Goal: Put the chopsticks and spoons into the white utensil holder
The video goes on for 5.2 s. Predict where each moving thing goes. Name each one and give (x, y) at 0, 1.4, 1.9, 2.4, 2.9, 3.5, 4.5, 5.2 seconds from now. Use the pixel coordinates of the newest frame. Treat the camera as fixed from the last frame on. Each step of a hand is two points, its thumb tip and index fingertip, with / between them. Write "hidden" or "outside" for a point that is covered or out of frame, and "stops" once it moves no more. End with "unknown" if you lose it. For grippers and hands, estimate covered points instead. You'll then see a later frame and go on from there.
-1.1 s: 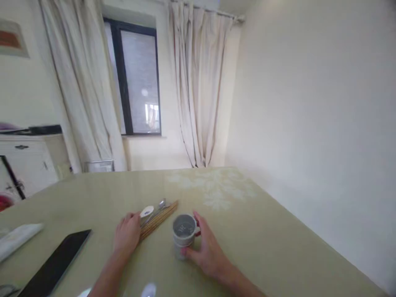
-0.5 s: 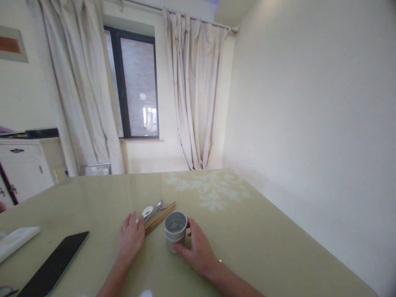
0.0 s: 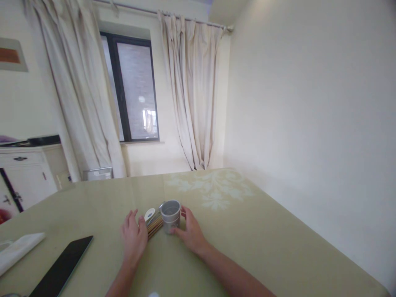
pale grey utensil holder: (171, 217) (174, 218) (201, 238) stops
wooden chopstick: hidden hidden hidden (171, 217) (200, 213) (218, 206) (205, 206) (205, 206)
wooden chopstick: hidden hidden hidden hidden hidden hidden (186, 228) (210, 214)
wooden chopstick: hidden hidden hidden hidden hidden hidden (164, 229) (173, 214)
left hand: (139, 216)/(138, 210) (175, 227)/(163, 209) (171, 243)/(177, 232) (157, 230)/(158, 234) (184, 227)/(188, 230) (157, 227)/(159, 228) (187, 229)/(192, 227) (163, 224)/(166, 227)
right hand: (171, 232)/(178, 207) (207, 208)/(217, 221) (207, 207)/(204, 220) (206, 208)/(208, 231) (197, 214)/(196, 222) (219, 199)/(216, 196) (196, 217)/(195, 219) (214, 204)/(213, 209)

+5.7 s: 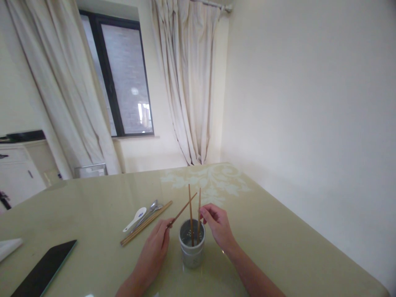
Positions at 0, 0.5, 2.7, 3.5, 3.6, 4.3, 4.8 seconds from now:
wooden chopstick: (199, 215) (191, 215) hidden hidden hidden hidden hidden
wooden chopstick: (178, 214) (192, 215) hidden hidden hidden hidden hidden
wooden chopstick: hidden hidden (177, 223) (217, 204) (206, 212) (196, 215) (196, 215)
wooden chopstick: hidden hidden (150, 227) (166, 225) (167, 225) (180, 229) (225, 200)
left hand: (169, 229)/(175, 221) (180, 231)/(185, 227) (166, 228)/(167, 233) (157, 229)/(159, 233) (161, 229)/(163, 233) (177, 227)/(182, 225) (144, 226)/(147, 223)
right hand: (201, 208)/(199, 216) (193, 212)/(191, 219) (193, 212)/(194, 227) (234, 189)/(226, 187) (219, 194)/(212, 191) (200, 204)/(199, 211) (236, 190)/(233, 189)

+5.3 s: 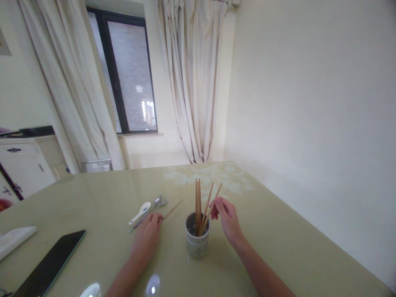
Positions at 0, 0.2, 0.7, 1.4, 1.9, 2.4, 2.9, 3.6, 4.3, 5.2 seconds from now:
long metal spoon: (152, 209) (152, 209) (152, 209) (152, 209) (152, 209) (152, 209) (152, 209) (152, 209) (152, 209) (182, 211)
wooden chopstick: (166, 215) (175, 216) (192, 214) (232, 199) (203, 208) hidden hidden hidden hidden hidden
left hand: (159, 220)/(163, 222) (172, 220)/(176, 219) (186, 225)/(190, 224) (196, 248)/(193, 216) (195, 246)/(195, 219) (196, 246)/(196, 219) (196, 247)/(197, 219) (197, 250)/(199, 220) (183, 242)/(187, 218) (172, 219)/(173, 226)
right hand: (215, 197)/(210, 208) (211, 199)/(205, 213) (198, 208)/(197, 214) (245, 185)/(240, 179) (202, 206)/(200, 208) (204, 208)/(201, 212) (204, 203)/(207, 216) (201, 210)/(208, 202) (205, 204)/(199, 208) (203, 203)/(200, 206)

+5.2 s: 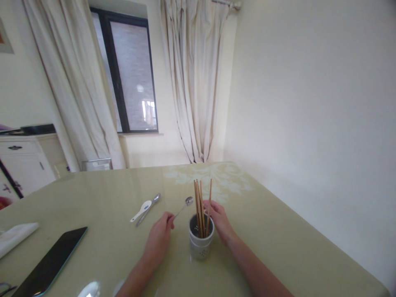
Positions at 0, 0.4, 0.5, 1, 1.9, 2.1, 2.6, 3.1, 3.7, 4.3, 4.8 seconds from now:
pale grey utensil holder: (201, 237) (201, 237) (201, 237) (201, 237) (201, 237) (201, 237) (201, 237) (201, 237) (201, 237) (198, 235) (195, 229)
white ceramic spoon: (142, 210) (142, 210) (142, 210) (142, 210) (142, 210) (142, 210) (144, 209) (153, 213) (205, 214) (204, 219) (199, 220)
long metal spoon: (183, 209) (193, 210) (215, 198) (231, 200) (209, 205) (209, 205) (209, 205) (209, 205) (209, 205) (209, 205) (204, 202)
metal spoon: (149, 209) (149, 209) (149, 209) (154, 208) (190, 217) (192, 220) (209, 212) (193, 213) (193, 213) (193, 213) (191, 206)
left hand: (172, 217)/(173, 224) (176, 216)/(180, 218) (161, 215)/(166, 213) (145, 220)/(147, 221) (179, 224)/(181, 225) (181, 230)/(184, 226) (145, 219)/(144, 210) (147, 216)/(151, 217) (189, 239)/(182, 224) (197, 250)/(193, 220) (194, 239)/(190, 215)
right hand: (204, 202)/(200, 205) (209, 197)/(207, 203) (226, 189)/(223, 193) (245, 186)/(243, 190) (206, 219)/(205, 207) (209, 216)/(204, 213) (223, 204)/(218, 200) (209, 211)/(203, 208) (220, 208)/(216, 205) (207, 212)/(205, 210) (204, 215)/(208, 210)

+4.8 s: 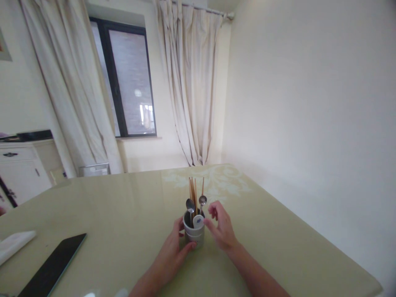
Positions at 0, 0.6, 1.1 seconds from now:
pale grey utensil holder: (194, 231) (214, 209) (236, 201)
white ceramic spoon: (199, 222) (214, 201) (237, 194)
long metal spoon: (202, 203) (223, 191) (245, 185)
metal spoon: (191, 208) (211, 190) (233, 183)
left hand: (194, 242)/(189, 218) (187, 236)/(182, 214) (184, 232)/(179, 214)
right hand: (203, 217)/(207, 212) (208, 208)/(217, 195) (230, 197)/(242, 188)

